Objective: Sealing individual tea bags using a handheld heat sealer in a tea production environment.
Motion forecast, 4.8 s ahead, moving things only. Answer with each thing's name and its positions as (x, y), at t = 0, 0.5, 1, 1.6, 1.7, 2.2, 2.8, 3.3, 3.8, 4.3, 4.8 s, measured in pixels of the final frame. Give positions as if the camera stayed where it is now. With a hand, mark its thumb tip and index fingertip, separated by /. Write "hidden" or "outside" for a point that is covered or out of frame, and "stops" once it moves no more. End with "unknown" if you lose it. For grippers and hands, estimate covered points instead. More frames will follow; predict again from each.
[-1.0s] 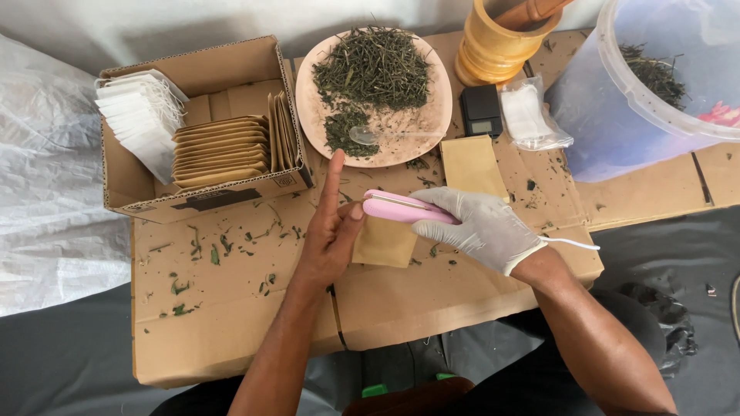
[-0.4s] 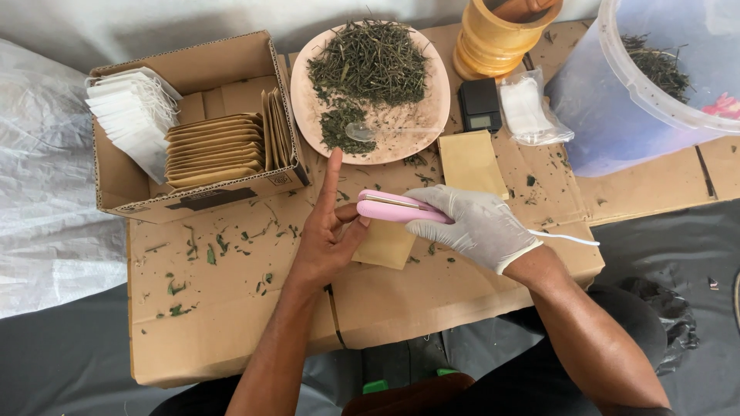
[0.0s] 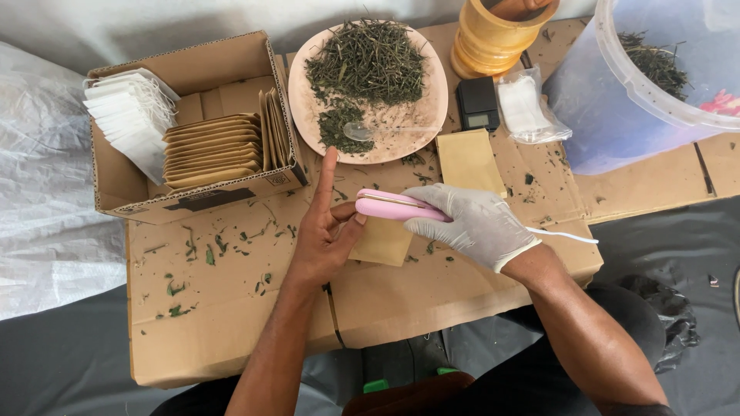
brown paper tea sachet: (383, 237) (382, 233) (376, 236) (377, 235) (376, 234) (376, 231) (376, 231) (373, 233) (371, 235) (371, 235) (368, 219)
left hand: (357, 214)/(324, 150) (377, 230)/(357, 159) (378, 225)/(376, 196) (377, 226)/(375, 198) (376, 224)/(374, 197) (376, 225)/(374, 198) (375, 222)/(373, 195) (374, 223)/(372, 196) (373, 223)/(369, 196) (373, 219)/(371, 193) (376, 217)/(366, 178)
right hand: (407, 227)/(403, 197) (408, 229)/(403, 199) (404, 233)/(396, 200) (406, 229)/(396, 201) (404, 228)/(397, 201) (402, 224)/(393, 198) (401, 222)/(390, 193) (401, 223)/(393, 197) (397, 227)/(388, 198) (394, 227)/(387, 196) (397, 220)/(395, 190)

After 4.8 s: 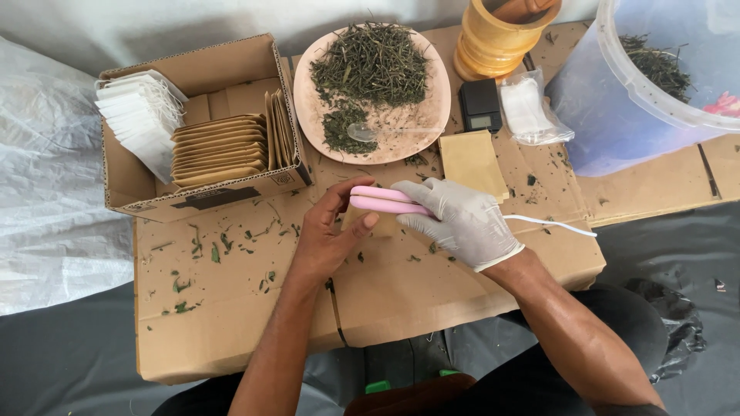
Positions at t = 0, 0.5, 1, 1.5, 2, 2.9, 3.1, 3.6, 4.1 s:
left hand: (379, 217)/(370, 178) (367, 211)/(368, 191) (357, 200)/(374, 189) (353, 201)/(372, 191) (355, 201)/(374, 192) (353, 198)/(369, 191) (355, 199)/(370, 194) (356, 202)/(367, 199) (354, 204)/(365, 199)
right hand: (400, 220)/(398, 190) (401, 214)/(400, 186) (402, 211)/(400, 183) (403, 209)/(402, 183) (402, 209)/(400, 182) (396, 212)/(397, 185) (402, 213)/(398, 195) (410, 208)/(395, 202) (412, 206)/(394, 211)

